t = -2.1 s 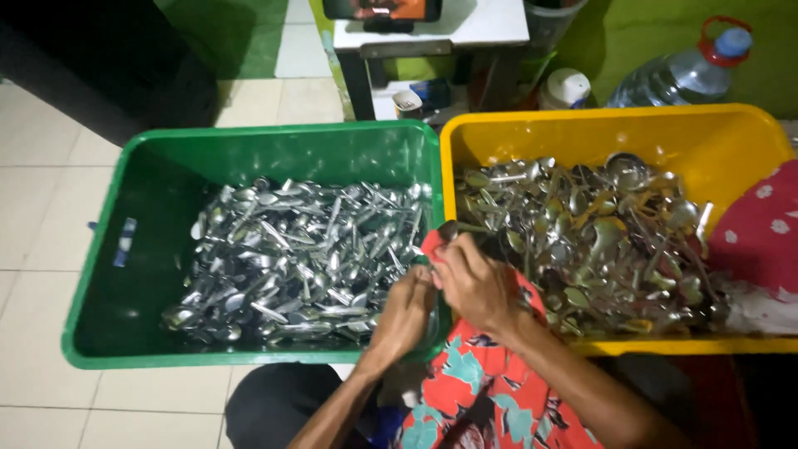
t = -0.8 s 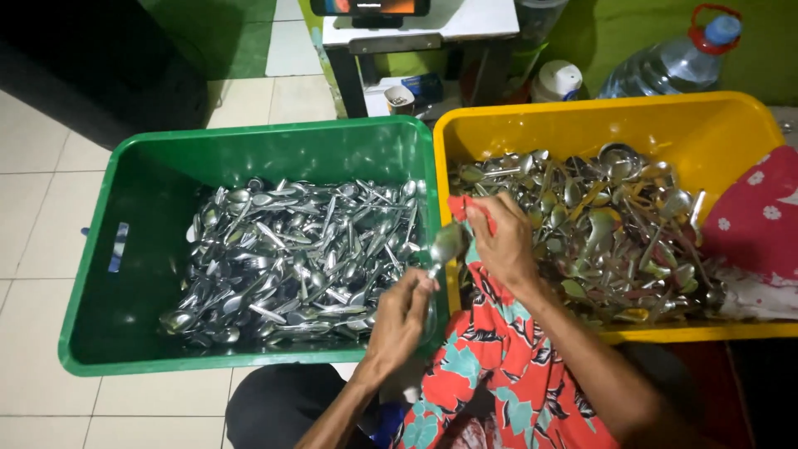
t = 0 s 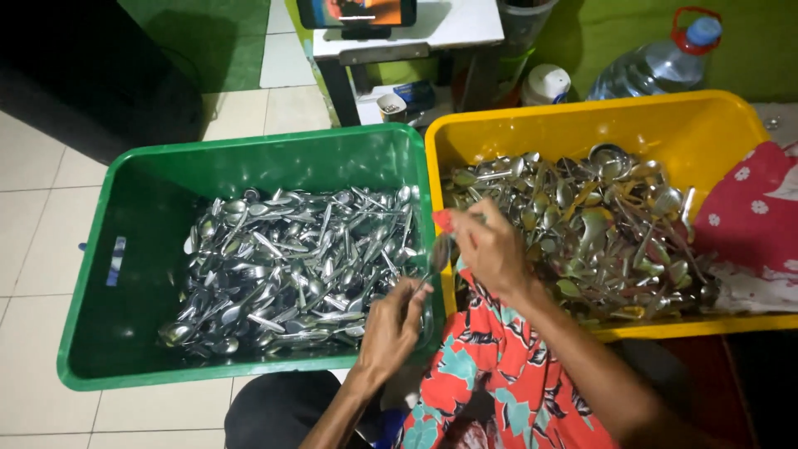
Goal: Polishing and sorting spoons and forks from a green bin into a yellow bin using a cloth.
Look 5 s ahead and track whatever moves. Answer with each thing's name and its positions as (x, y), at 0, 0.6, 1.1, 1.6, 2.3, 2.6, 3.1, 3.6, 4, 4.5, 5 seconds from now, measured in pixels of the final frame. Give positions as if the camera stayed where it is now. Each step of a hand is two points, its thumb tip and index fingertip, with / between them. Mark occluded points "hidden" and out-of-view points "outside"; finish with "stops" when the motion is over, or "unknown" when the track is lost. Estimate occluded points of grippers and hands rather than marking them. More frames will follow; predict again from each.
red floral cloth: (489, 355) (487, 359) (483, 363) (490, 363) (475, 349) (472, 355) (475, 368) (477, 365) (466, 358) (457, 363) (458, 364)
steel spoon: (436, 259) (428, 253) (423, 270) (399, 236) (415, 240) (428, 247) (462, 322) (441, 334) (406, 301) (376, 274) (370, 246)
left hand: (419, 295)/(432, 294) (413, 284)/(421, 294) (421, 285)/(426, 294) (396, 269)/(414, 275) (410, 273)/(431, 280) (432, 280)/(448, 291) (409, 259)/(406, 246) (425, 270)/(427, 242) (369, 245)/(384, 232) (358, 241)/(369, 230) (381, 232)/(359, 235)
right hand: (458, 223)/(447, 214) (455, 236)/(452, 222) (435, 247)/(434, 249) (448, 252)/(447, 225) (465, 236)/(455, 259) (446, 247)/(442, 232) (435, 245)/(439, 285) (430, 246)/(427, 265) (417, 258)/(414, 273) (404, 307)/(393, 297) (398, 293)/(410, 273)

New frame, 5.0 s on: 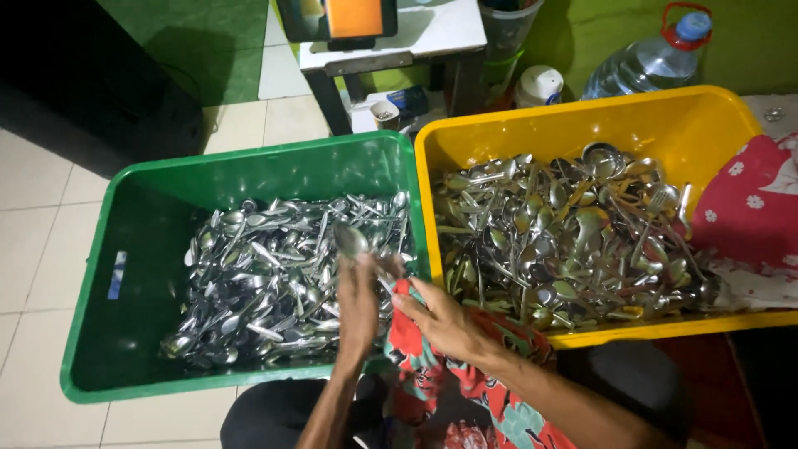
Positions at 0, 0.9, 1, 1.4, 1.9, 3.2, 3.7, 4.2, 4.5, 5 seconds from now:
red floral cloth: (455, 370) (471, 378) (474, 377) (475, 379) (481, 364) (477, 373) (482, 373) (466, 371) (448, 398) (386, 430)
steel spoon: (364, 256) (412, 278) (415, 280) (419, 287) (437, 314) (373, 297) (372, 233) hidden hidden hidden
left hand: (372, 242)/(353, 244) (409, 293)/(424, 310) (409, 301)/(420, 316) (422, 305)/(431, 287) (408, 283)/(408, 278) (336, 256)/(360, 252) (314, 211)/(320, 189) (427, 348)/(432, 358) (357, 367)/(373, 390) (222, 422)/(254, 435)
right hand: (392, 301)/(405, 280) (417, 266)/(420, 267) (421, 255)/(425, 264) (416, 262)/(420, 260) (427, 260)/(421, 255) (387, 321)/(391, 316) (397, 344)/(396, 328) (440, 301)/(413, 282) (437, 359)/(414, 323) (512, 408)/(480, 369)

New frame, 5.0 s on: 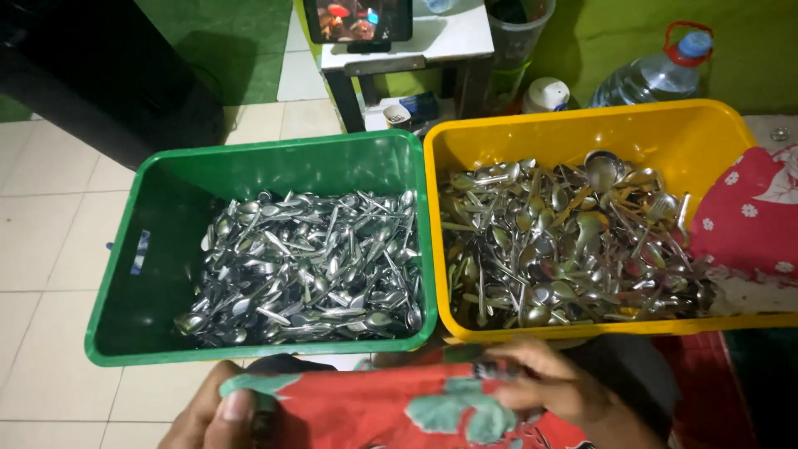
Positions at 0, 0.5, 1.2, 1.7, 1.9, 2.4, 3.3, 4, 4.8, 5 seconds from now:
red floral cloth: (393, 409) (418, 407) (462, 379) (550, 349) (510, 285) (451, 352) (461, 344) (490, 352) (478, 359) (478, 359)
steel spoon: hidden hidden hidden hidden hidden hidden (254, 227) (388, 226) (404, 261) (404, 264)
left hand: (238, 393)/(267, 410) (317, 384)/(341, 404) (447, 397)/(449, 373) (496, 421)/(474, 342) (514, 426)/(498, 388) (271, 248)/(270, 241) (259, 241)/(260, 240) (377, 263)/(387, 272) (404, 280)/(410, 289) (399, 284)/(404, 289)
right hand: (515, 394)/(485, 356) (499, 412)/(464, 368) (460, 386)/(472, 379) (582, 311)/(600, 242) (483, 180)/(476, 168) (394, 250)/(418, 228) (408, 244)/(416, 240) (467, 215)/(462, 197) (413, 248)/(420, 246) (414, 246)/(419, 247)

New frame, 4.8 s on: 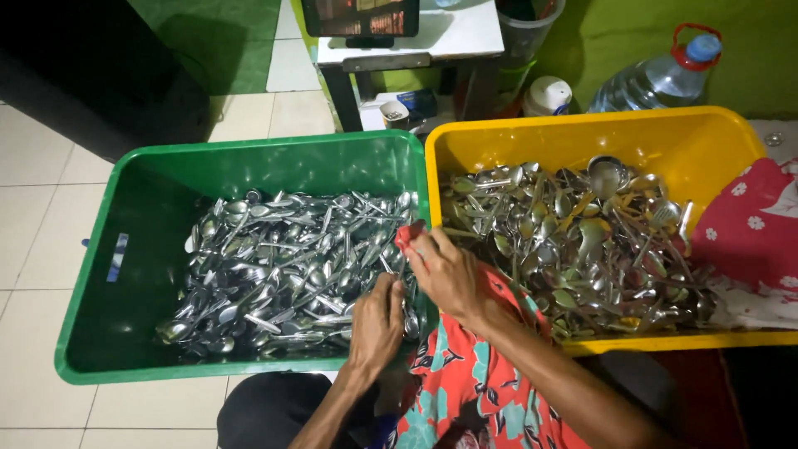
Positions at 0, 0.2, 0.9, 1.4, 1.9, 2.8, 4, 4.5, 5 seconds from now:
red floral cloth: (474, 368) (474, 367) (474, 369) (473, 372) (475, 374) (475, 374) (477, 366) (458, 362) (466, 377)
steel spoon: (399, 264) (399, 267) (397, 268) (388, 264) (401, 259) (397, 267) (394, 238) (381, 226) (397, 232)
left hand: (398, 285)/(404, 294) (394, 289)/(399, 294) (392, 291)/(398, 294) (387, 286)/(402, 298) (392, 284)/(402, 300) (398, 292)/(397, 291) (384, 282)/(393, 287) (378, 275)/(390, 276) (390, 281)/(402, 283)
right hand: (408, 251)/(416, 249) (409, 248)/(415, 250) (405, 247)/(415, 253) (397, 251)/(393, 232) (422, 233)/(411, 220) (414, 254)/(405, 243) (442, 225)/(438, 228) (433, 234)/(422, 240) (407, 256)/(417, 244)

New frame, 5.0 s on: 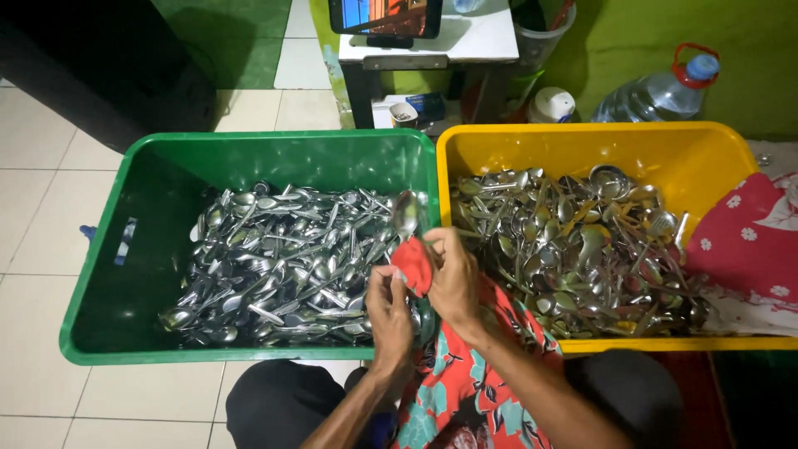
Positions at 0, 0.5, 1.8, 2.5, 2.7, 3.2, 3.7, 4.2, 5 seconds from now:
red floral cloth: (468, 368) (471, 375) (444, 371) (444, 374) (432, 365) (457, 330) (441, 358) (436, 360) (418, 344)
steel spoon: (405, 224) (420, 230) (389, 255) (428, 225) (483, 239) (528, 300) (472, 252) (449, 335) (495, 401)
left hand: (396, 273)/(407, 276) (420, 288)/(425, 291) (404, 276)/(428, 284) (428, 277)/(440, 294) (376, 272)/(415, 275) (412, 298)/(419, 311) (435, 326)/(442, 335) (432, 317)/(440, 319) (401, 298)/(409, 305)
right hand: (414, 248)/(424, 238) (421, 265)/(412, 268) (416, 268)/(419, 280) (431, 203)/(436, 220) (471, 183)/(462, 184) (477, 212)/(463, 229) (482, 219)/(474, 235) (460, 329)/(447, 323) (547, 407)/(508, 371)

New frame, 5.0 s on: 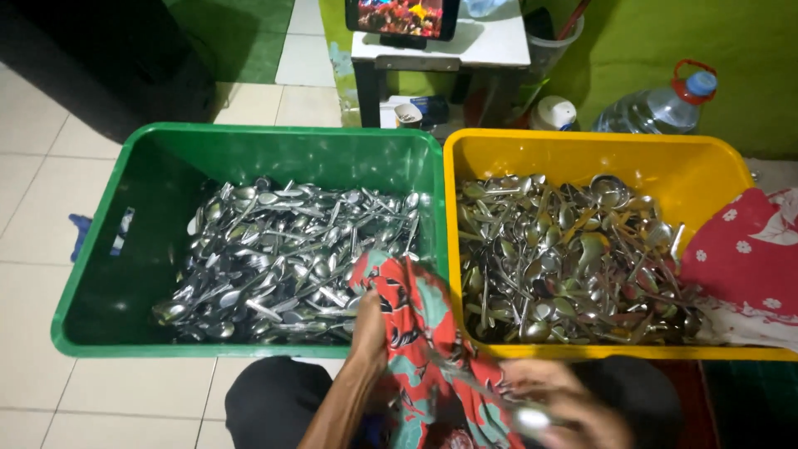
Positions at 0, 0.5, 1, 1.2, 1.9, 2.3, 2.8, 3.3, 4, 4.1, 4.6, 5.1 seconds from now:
red floral cloth: (421, 343) (438, 347) (431, 347) (425, 342) (468, 368) (463, 367) (453, 358) (496, 381) (434, 339) (434, 341) (453, 330) (451, 316)
steel spoon: (499, 399) (461, 308) (461, 335) (458, 334) (473, 286) hidden hidden hidden hidden hidden hidden hidden
steel spoon: hidden hidden hidden hidden hidden hidden hidden hidden hidden hidden (289, 225) (360, 221)
left hand: (405, 298)/(413, 304) (419, 316)/(425, 333) (421, 316)/(413, 332) (420, 319)/(422, 331) (443, 339)/(445, 346) (451, 366)/(471, 332) (404, 316)/(421, 302) (488, 345)/(483, 327) (296, 259)/(287, 257) (294, 259)/(297, 250) (297, 229)/(292, 246) (336, 251)/(345, 267)
right hand: (551, 405)/(511, 370) (470, 321)/(476, 300) (473, 351)/(472, 364) (472, 358)/(468, 370) (464, 292)/(463, 300) (561, 234)/(565, 231) (492, 308)/(474, 296) (493, 328)/(489, 292) (444, 250)/(428, 261) (433, 262)/(427, 274) (442, 242)/(441, 247) (455, 196)/(476, 145)

